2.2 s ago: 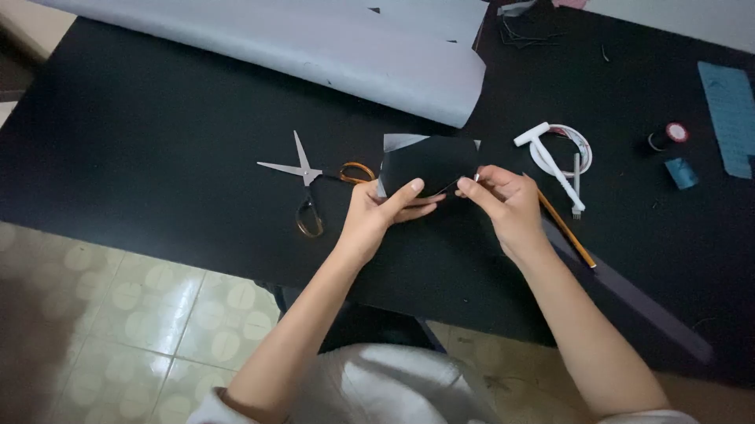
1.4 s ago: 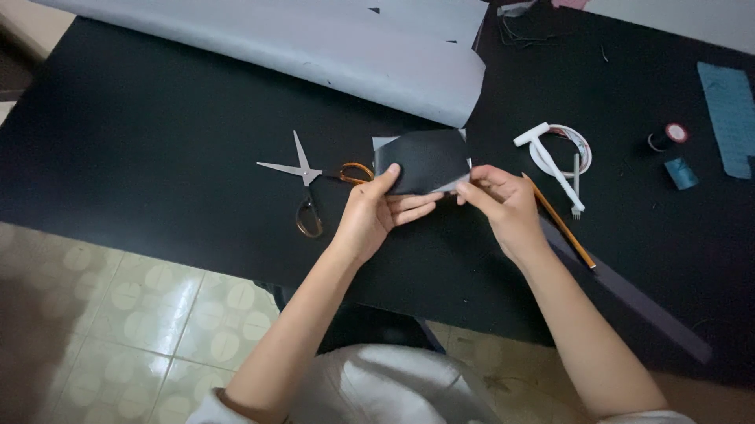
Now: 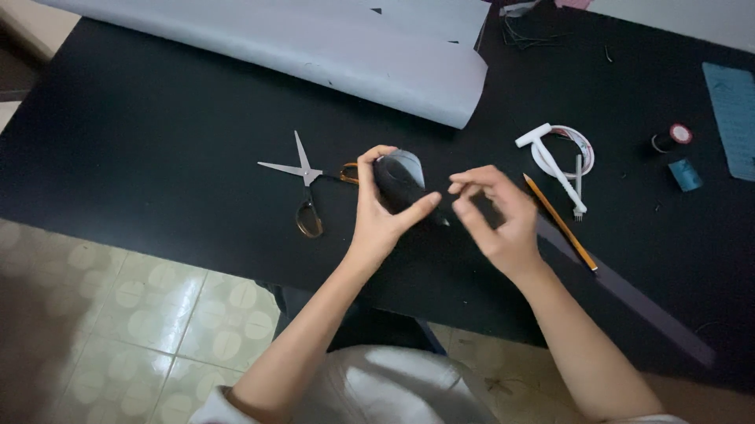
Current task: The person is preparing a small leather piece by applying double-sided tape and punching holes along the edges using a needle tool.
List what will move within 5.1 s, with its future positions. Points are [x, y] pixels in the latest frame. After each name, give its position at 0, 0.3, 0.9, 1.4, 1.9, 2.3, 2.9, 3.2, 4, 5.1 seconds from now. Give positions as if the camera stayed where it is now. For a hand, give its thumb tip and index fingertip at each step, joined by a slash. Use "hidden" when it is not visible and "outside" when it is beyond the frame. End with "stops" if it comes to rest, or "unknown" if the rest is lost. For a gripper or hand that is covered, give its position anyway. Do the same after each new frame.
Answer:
small black leather piece: [403, 185] [417, 176] [411, 172] [403, 166] [424, 161] [432, 166] [440, 179] [433, 169] [425, 168] [423, 169]
left hand: [440, 199]/[396, 156] [417, 174]/[390, 149] [404, 168]/[382, 147] [391, 163]/[377, 142] [418, 179]/[412, 168] [427, 189]/[421, 177] [438, 206]/[434, 197] [441, 201]/[439, 194] [431, 190]/[431, 180] [448, 197]/[435, 183]
right hand: [458, 197]/[456, 178] [451, 188]/[454, 175] [524, 153]/[473, 177] [445, 205]/[436, 194] [490, 162]/[470, 167] [475, 175]/[470, 175] [482, 166]/[484, 163] [510, 148]/[486, 145] [451, 188]/[449, 187] [451, 185]/[466, 153]

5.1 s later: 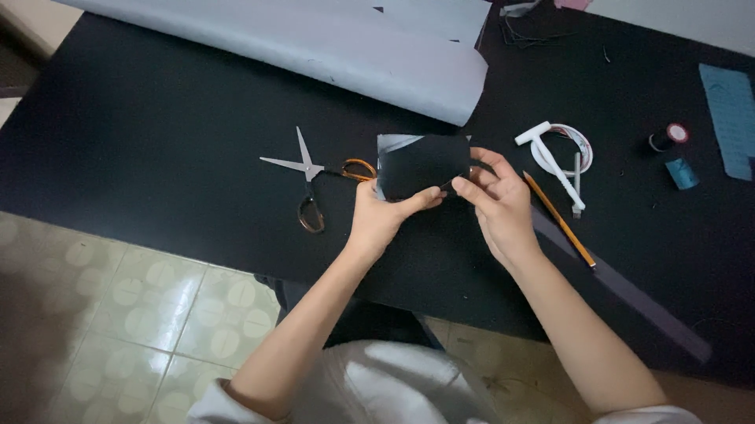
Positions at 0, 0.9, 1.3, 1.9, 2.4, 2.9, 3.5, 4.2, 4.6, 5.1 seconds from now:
small black leather piece: [423, 166] [425, 166] [441, 181] stops
white double-sided tape roll: [563, 150] [563, 150] [563, 150] [563, 150] [563, 150] [558, 145] [754, 141] [743, 172] stops
small white mallet: [551, 160] [551, 160] [551, 160] [551, 160] [551, 160] [542, 168] [523, 167] stops
metal pronged hole punch: [577, 183] [577, 183] [577, 183] [577, 183] [577, 183] [575, 185] [561, 190] stops
left hand: [448, 192]/[435, 179] [461, 197]/[438, 181] [430, 194]/[389, 131] [406, 186]/[386, 136] [401, 183]/[379, 136] [398, 185]/[383, 137] [404, 181]/[395, 141] [407, 187]/[407, 153] [408, 191]/[411, 153] [407, 194]/[416, 156]
right hand: [451, 181]/[466, 150] [466, 178]/[478, 150] [466, 181]/[474, 160] [676, 106]/[676, 103] [611, 150]/[605, 146] [575, 126]/[578, 130] outside [580, 144]/[582, 139] [570, 147]/[582, 152] [655, 121]/[655, 120]

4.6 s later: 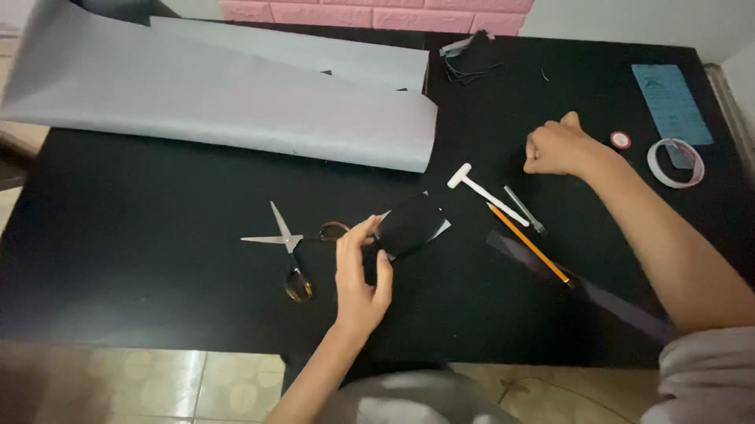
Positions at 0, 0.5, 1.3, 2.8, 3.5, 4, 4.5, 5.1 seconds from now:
thin sewing needle: [520, 158] [520, 158] hidden [572, 102] hidden hidden [469, 179] [473, 212]
left hand: [380, 251]/[375, 219] [380, 255]/[380, 222] [377, 253]/[375, 220] [471, 191]/[471, 153] [429, 182]/[438, 195] [483, 185]/[504, 148] [461, 187]/[465, 165] [469, 228]/[468, 224]
right hand: [527, 164]/[540, 167] [593, 139]/[593, 137] [538, 159]/[541, 159] [580, 98]/[591, 97] [621, 29]/[637, 38] [491, 128]/[470, 122] [481, 180]/[463, 159] [488, 181]/[486, 180]

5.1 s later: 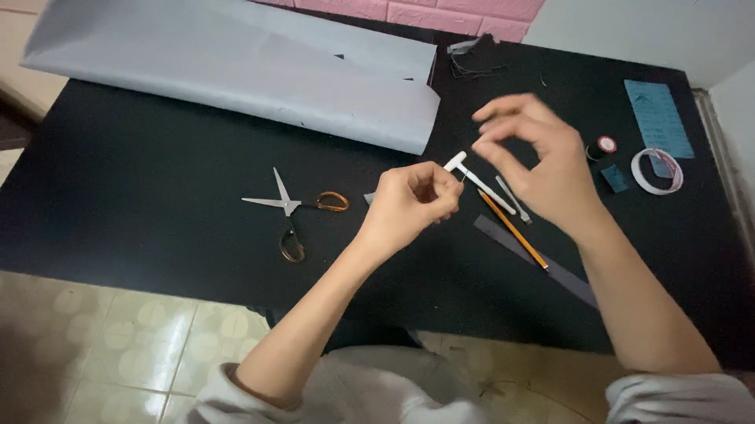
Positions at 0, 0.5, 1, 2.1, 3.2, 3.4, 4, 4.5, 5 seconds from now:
black thread spool with red end: [600, 147] [600, 147] [600, 147] [592, 120] hidden hidden hidden hidden hidden
thin sewing needle: [464, 178] [382, 182] [371, 187] [383, 197] [426, 116] [433, 118] [440, 139] [449, 148] [453, 151]
left hand: [459, 193]/[459, 190] [381, 189]/[378, 196] [370, 197]/[373, 196] [382, 201]/[382, 203] [429, 120]/[428, 116] [435, 125]/[437, 110] [444, 144]/[447, 146] [453, 157]/[457, 154] [455, 160]/[458, 156]
right hand: [480, 145]/[478, 143] outside [699, 186]/[704, 198] [577, 125]/[577, 133] [455, 115]/[459, 106] [459, 122]/[463, 115] [471, 147]/[471, 144] [469, 150]/[469, 148] [461, 159]/[464, 151]

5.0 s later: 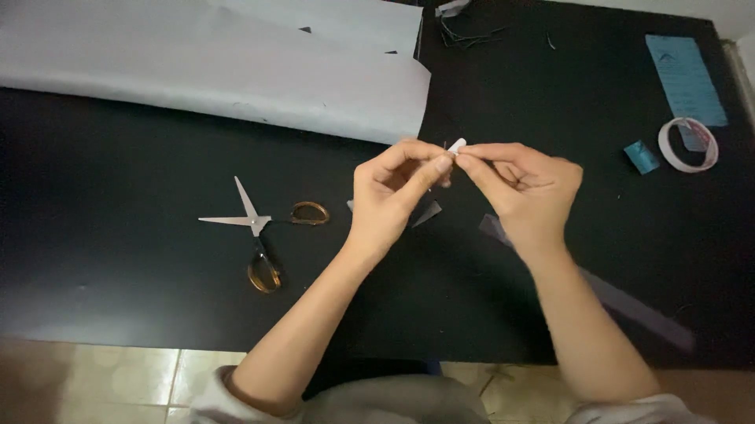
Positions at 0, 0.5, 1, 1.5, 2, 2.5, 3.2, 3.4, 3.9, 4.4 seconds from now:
thin sewing needle: [446, 151] [461, 171] [463, 173] [463, 175] [464, 175] [465, 176] [456, 160] [453, 153] [445, 159] [420, 146]
left hand: [448, 163]/[453, 158] [466, 180]/[469, 167] [466, 181]/[472, 167] [466, 182]/[475, 169] [464, 184]/[472, 171] [460, 186]/[470, 174] [438, 170]/[456, 162] [438, 166]/[453, 159] [443, 165]/[443, 162] [418, 146]/[425, 147]
right hand: [456, 160]/[460, 150] [465, 169]/[475, 157] [470, 176]/[479, 165] [466, 183]/[484, 170] [466, 185]/[487, 172] [466, 186]/[484, 176] [469, 152]/[469, 153] [482, 135]/[476, 140] [471, 128]/[463, 127] [444, 143]/[439, 142]

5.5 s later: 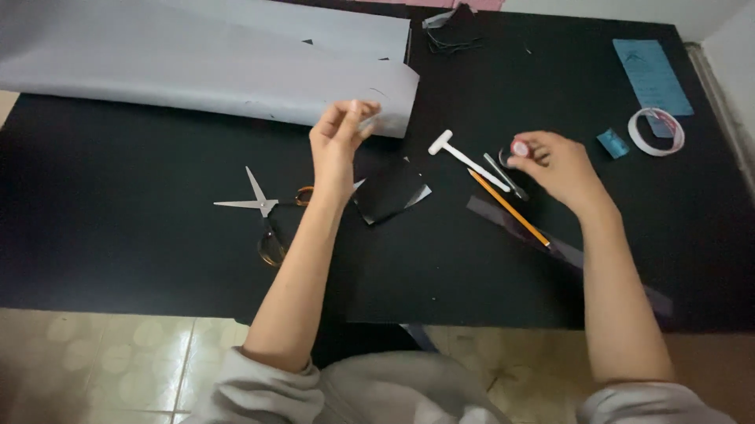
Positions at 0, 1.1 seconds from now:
black thread spool with red end: [516, 153] [527, 166]
left hand: [359, 99]/[370, 110] [217, 26]/[224, 50]
right hand: [515, 160]/[520, 138] [522, 139]/[521, 144]

